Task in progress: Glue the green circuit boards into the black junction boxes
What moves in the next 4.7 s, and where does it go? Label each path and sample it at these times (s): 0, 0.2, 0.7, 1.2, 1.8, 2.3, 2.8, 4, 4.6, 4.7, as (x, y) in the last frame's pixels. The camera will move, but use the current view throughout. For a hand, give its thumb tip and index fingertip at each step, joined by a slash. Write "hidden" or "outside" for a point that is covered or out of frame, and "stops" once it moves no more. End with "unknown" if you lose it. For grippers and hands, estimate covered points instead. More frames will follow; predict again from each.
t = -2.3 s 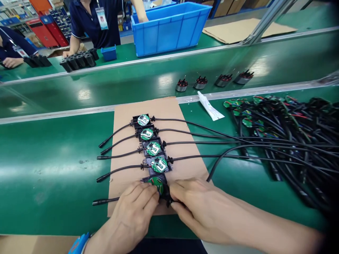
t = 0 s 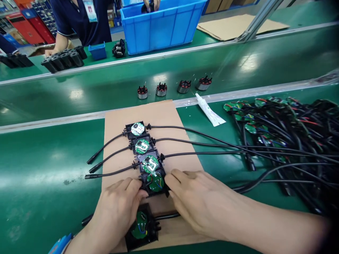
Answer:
left hand: (142, 188)/(141, 188) (137, 187)/(142, 183) (135, 189)/(141, 182) (147, 195)/(159, 194) (147, 201)/(166, 185) (148, 200)/(166, 181) (145, 200)/(166, 181) (134, 181)/(139, 183) (131, 166)/(134, 169) (133, 162)/(135, 166)
right hand: (180, 194)/(172, 194) (173, 195)/(165, 191) (168, 202)/(163, 198) (181, 192)/(178, 197) (176, 178)/(174, 184) (175, 181)/(180, 192) (175, 178)/(174, 183) (147, 201)/(149, 199) (179, 171)/(178, 176) (175, 169)/(175, 175)

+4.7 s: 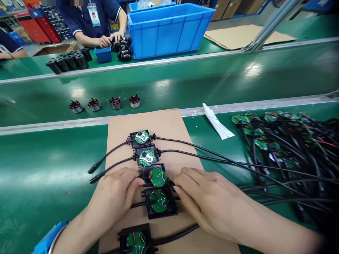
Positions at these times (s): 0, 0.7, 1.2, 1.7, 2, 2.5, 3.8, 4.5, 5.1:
round green circuit board with cables: (157, 176) (153, 174) (153, 174) (153, 174) (152, 174) (156, 173) (157, 171) (155, 185) (155, 185)
black junction box: (154, 176) (154, 175) (154, 175) (154, 175) (153, 175) (157, 175) (157, 174) (157, 186) (157, 186)
left hand: (138, 177)/(139, 180) (135, 173)/(142, 172) (134, 179)/(143, 174) (134, 179)/(143, 171) (135, 180)/(139, 172) (148, 186)/(157, 185) (153, 194)/(165, 178) (127, 159)/(131, 161) (130, 155)/(133, 158)
right hand: (183, 189)/(182, 195) (166, 189)/(160, 183) (164, 189)/(155, 177) (165, 190)/(158, 182) (165, 191)/(159, 183) (175, 188)/(173, 190) (174, 175)/(171, 180) (173, 164)/(174, 171) (160, 166)/(153, 161)

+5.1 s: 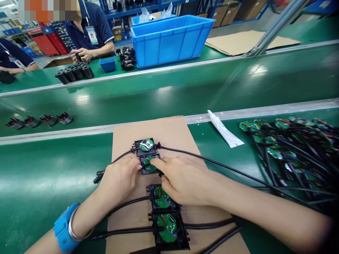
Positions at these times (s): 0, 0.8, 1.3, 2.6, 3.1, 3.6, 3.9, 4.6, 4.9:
round green circuit board with cables: (150, 164) (150, 163) (151, 165) (154, 163) (150, 172) stops
black junction box: (150, 165) (150, 164) (153, 165) (155, 164) (151, 173) stops
left hand: (136, 165)/(139, 168) (134, 168)/(137, 173) (146, 174)/(150, 172) (144, 175)/(158, 166) (130, 160)/(134, 153) (122, 151)/(125, 157) (122, 149)/(125, 151) (130, 150)/(134, 150) (131, 150)/(133, 151)
right hand: (166, 177)/(159, 172) (159, 177)/(154, 172) (171, 177)/(168, 176) (166, 161)/(163, 166) (168, 151)/(163, 150) (161, 154)/(162, 152) (163, 147)/(158, 147) (155, 150)/(150, 151) (153, 153)/(151, 154)

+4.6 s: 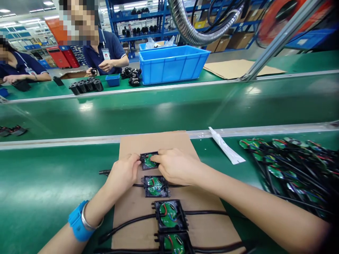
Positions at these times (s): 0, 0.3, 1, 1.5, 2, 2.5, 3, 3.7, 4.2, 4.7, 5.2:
left hand: (136, 161)/(140, 161) (137, 161)/(139, 162) (134, 160)/(139, 158) (136, 169)/(144, 157) (147, 166)/(151, 168) (147, 167)/(156, 162) (147, 168)/(158, 163) (144, 169)/(158, 160) (140, 160)/(148, 155) (136, 160)/(137, 163) outside
right hand: (161, 163)/(156, 164) (159, 166)/(156, 167) (159, 168)/(159, 169) (166, 168)/(154, 163) (168, 164)/(171, 171) (168, 160)/(166, 164) (165, 160)/(164, 164) (165, 160)/(162, 161) (165, 159)/(160, 161) (137, 171)/(141, 168) outside

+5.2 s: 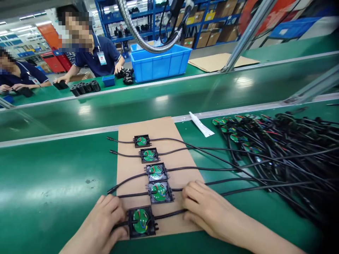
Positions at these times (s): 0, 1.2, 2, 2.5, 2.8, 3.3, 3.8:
round green circuit board with cables: (140, 220) (140, 167) hidden hidden hidden hidden hidden
round green circuit board with cables: (159, 191) (158, 181) hidden hidden hidden hidden hidden
black junction box: (141, 222) (140, 169) hidden hidden hidden hidden hidden
black junction box: (160, 193) (160, 181) hidden hidden hidden hidden hidden
left hand: (122, 233)/(124, 227) (124, 171)/(135, 157) (103, 111)/(101, 107) outside outside outside outside
right hand: (190, 212)/(196, 216) (204, 168)/(190, 157) (174, 86)/(175, 85) (69, 219)/(63, 215) outside outside outside

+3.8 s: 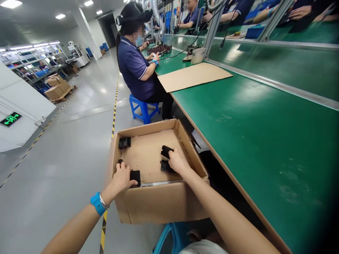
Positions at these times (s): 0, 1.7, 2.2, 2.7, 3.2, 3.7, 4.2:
black junction box: hidden (166, 169) (185, 131) hidden hidden hidden hidden
black junction box: (167, 152) (167, 156) (202, 120) hidden hidden hidden hidden
black junction box: hidden (164, 145) (163, 149) (287, 173) hidden hidden hidden
black junction box: (135, 179) (145, 167) (156, 161) (236, 179) hidden hidden hidden
black junction box: (121, 164) hidden (152, 164) (262, 215) hidden hidden hidden
left hand: (136, 179)/(131, 169) (149, 167)/(146, 163) (169, 156)/(166, 154) (255, 207)/(287, 188) unknown
right hand: (167, 160)/(169, 156) (167, 168)/(168, 161) (183, 139)/(194, 131) unknown

